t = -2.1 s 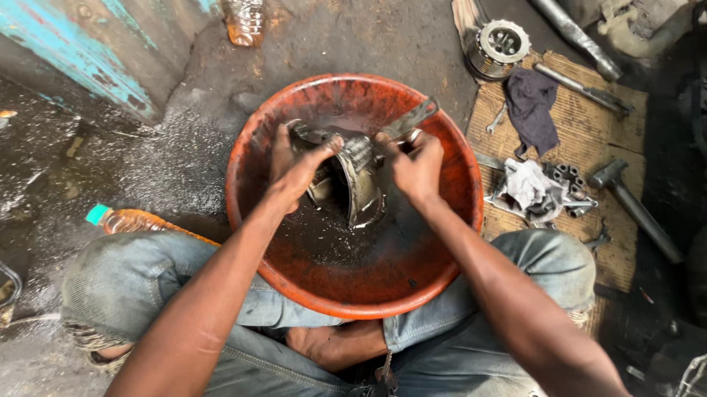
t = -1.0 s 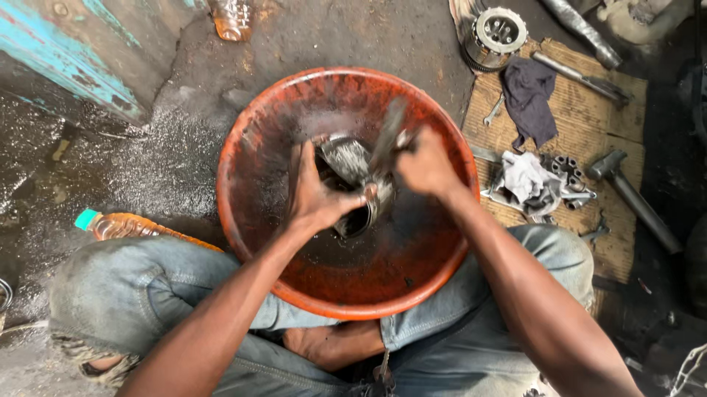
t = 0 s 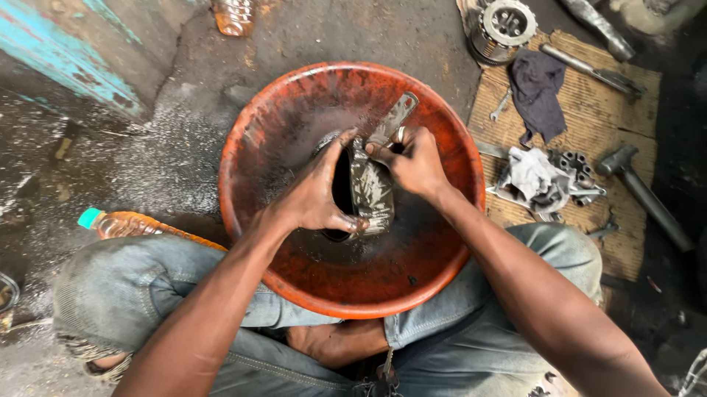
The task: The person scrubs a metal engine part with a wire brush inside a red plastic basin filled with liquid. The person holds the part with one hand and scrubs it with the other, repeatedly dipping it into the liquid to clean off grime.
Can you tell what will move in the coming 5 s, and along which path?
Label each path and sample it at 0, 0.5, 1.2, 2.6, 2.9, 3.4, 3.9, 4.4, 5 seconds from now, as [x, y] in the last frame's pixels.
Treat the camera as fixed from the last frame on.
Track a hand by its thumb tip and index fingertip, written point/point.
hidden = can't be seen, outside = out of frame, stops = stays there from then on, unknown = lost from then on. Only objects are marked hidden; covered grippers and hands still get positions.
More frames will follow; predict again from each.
metal engine housing: [362, 187] [363, 189] [361, 189] [360, 191] [356, 185] [353, 180] [358, 169] [337, 170] [314, 166]
flat-handled wire brush: [387, 127] [387, 129] [386, 141] [388, 163] [392, 150] [401, 145] [404, 159] [378, 174] [358, 151]
left hand: [364, 230]/[352, 129] [362, 225]/[345, 131] [361, 222]/[346, 129] [362, 222]/[347, 127] [356, 220]/[346, 127] [361, 195]/[330, 127] [359, 178]/[355, 189] [318, 152]/[318, 144] [280, 130]/[285, 147]
right hand: [372, 148]/[375, 147] [376, 158]/[383, 157] [378, 162]/[374, 157] [377, 192]/[381, 190] [382, 178]/[385, 179] [396, 174]/[393, 171] [397, 171]/[398, 157] [373, 188]/[376, 181] [366, 182]/[367, 159]

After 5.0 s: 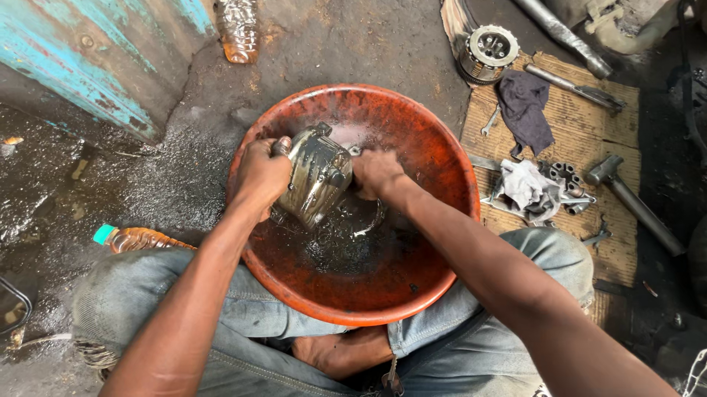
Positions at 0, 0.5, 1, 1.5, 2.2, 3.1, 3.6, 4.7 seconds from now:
metal engine housing: [316, 176] [337, 191] [336, 200] [343, 205] [344, 203] [346, 193] [332, 198] [339, 186]
flat-handled wire brush: [356, 163] [380, 167] [352, 181] [362, 162] [363, 166] [352, 221] [372, 170] [367, 155]
left hand: [284, 144]/[289, 160] [320, 154]/[324, 174] [324, 174]/[324, 177] [327, 173]/[328, 185] [322, 172]/[324, 179] [318, 176]/[322, 179] [298, 157]/[311, 174] [315, 147]/[312, 164]
right hand: [365, 193]/[364, 170] [386, 200]/[385, 191] [357, 194]/[348, 186] [359, 165]/[361, 150] [364, 171]/[360, 166] [373, 234]/[348, 221] [382, 199]/[381, 184] [371, 167]/[370, 150]

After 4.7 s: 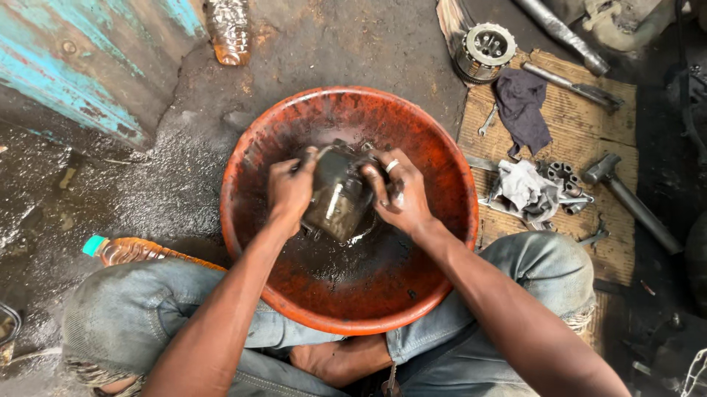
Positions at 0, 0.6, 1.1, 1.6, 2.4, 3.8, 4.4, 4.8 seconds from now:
metal engine housing: [337, 193] [336, 201] [346, 207] [349, 206] [335, 201] [336, 219] [341, 215] [342, 208]
flat-handled wire brush: [365, 163] [378, 163] [373, 171] [377, 162] [371, 165] [367, 176] [371, 178] [369, 172]
left hand: [311, 153]/[308, 170] [283, 161]/[309, 175] [328, 177]/[323, 204] [333, 177]/[321, 207] [304, 163]/[307, 187] [334, 161]/[321, 172] [337, 151]/[302, 145] [336, 155]/[317, 156]
right hand: [369, 176]/[368, 158] [381, 205]/[392, 193] [372, 173]/[373, 165] [379, 155]/[380, 144] [389, 182]/[378, 166] [365, 188]/[358, 176] [375, 187]/[367, 178] [368, 177]/[362, 170]

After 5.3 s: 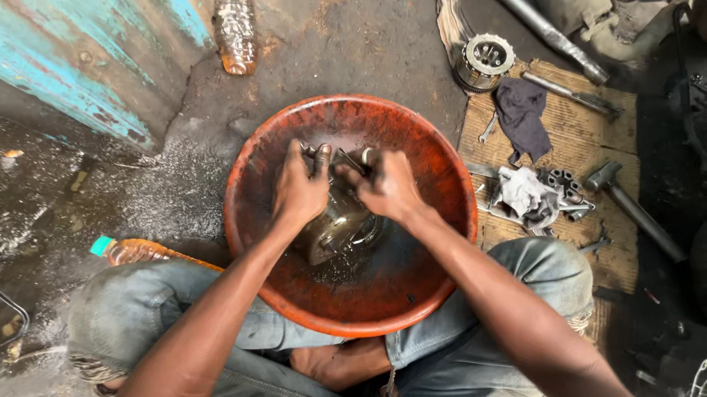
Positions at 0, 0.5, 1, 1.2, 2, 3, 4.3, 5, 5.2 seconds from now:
metal engine housing: [337, 214] [326, 207] [326, 206] [328, 206] [327, 208] [325, 193] [330, 208] [329, 210] [335, 210]
flat-handled wire brush: [351, 163] [385, 169] [375, 167] [373, 164] [352, 188] [361, 175] [354, 182] [347, 177] [353, 166]
left hand: [327, 152]/[294, 141] [298, 140]/[300, 164] [313, 148]/[309, 166] [310, 149]/[305, 172] [327, 144]/[319, 153] [303, 134]/[299, 145] [325, 146]/[316, 160] [325, 151]/[311, 159] [329, 143]/[315, 157]
right hand: [349, 170]/[355, 169] [387, 178]/[403, 175] [377, 188]/[382, 182] [380, 175]/[380, 172] [361, 200]/[335, 169] [376, 196]/[366, 171] [371, 206]/[347, 187] [357, 184]/[353, 157] [354, 177]/[366, 166]

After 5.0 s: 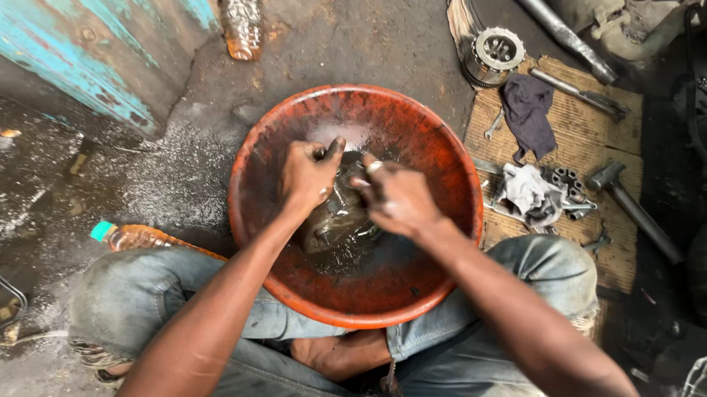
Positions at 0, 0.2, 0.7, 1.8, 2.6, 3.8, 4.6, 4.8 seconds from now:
metal engine housing: [337, 210] [344, 210] [338, 211] [346, 215] [374, 216] [378, 207] [379, 208] [379, 215]
flat-handled wire brush: [358, 176] [363, 166] [354, 170] [393, 178] [397, 162] [389, 159] [383, 161] [400, 165]
left hand: [335, 151]/[320, 158] [339, 143]/[324, 156] [335, 148]/[321, 174] [323, 175]/[325, 178] [374, 187]/[368, 190] [374, 192]/[363, 180] [380, 199]/[367, 185] [372, 199]/[364, 184]
right hand: [368, 184]/[364, 156] [364, 176]/[376, 167] [351, 176]/[367, 170] [401, 196]/[410, 186] [393, 169]/[405, 156] [390, 168]/[390, 165] [400, 162]/[396, 159] [403, 170]/[405, 170]

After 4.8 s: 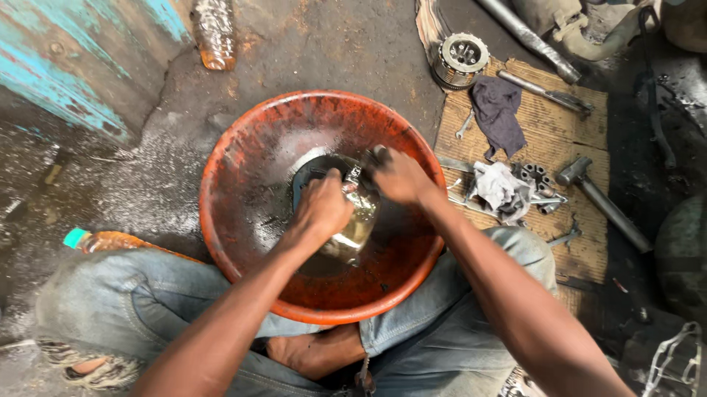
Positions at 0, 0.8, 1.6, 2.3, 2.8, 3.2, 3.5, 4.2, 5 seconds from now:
metal engine housing: [348, 212] [300, 206] [313, 202] [324, 204] [322, 209] [322, 201] [314, 190] [306, 192] [309, 183]
flat-handled wire brush: [370, 164] [370, 152] [337, 154] [328, 153] [327, 172] [348, 171] [338, 168] [321, 195] [340, 193]
left hand: [341, 196]/[333, 182] [272, 169]/[274, 183] [290, 158]/[295, 178] [305, 160]/[303, 186] [305, 156]/[300, 176] [296, 158]/[294, 188] [272, 143]/[281, 178] [259, 144]/[266, 167] [303, 158]/[254, 164]
right hand: [372, 169]/[375, 169] [364, 158]/[375, 166] [352, 163]/[336, 150] [331, 158]/[334, 157] [352, 189]/[325, 177] [348, 159]/[358, 155] [361, 184]/[327, 171] [352, 194]/[325, 181] [355, 203]/[338, 184]

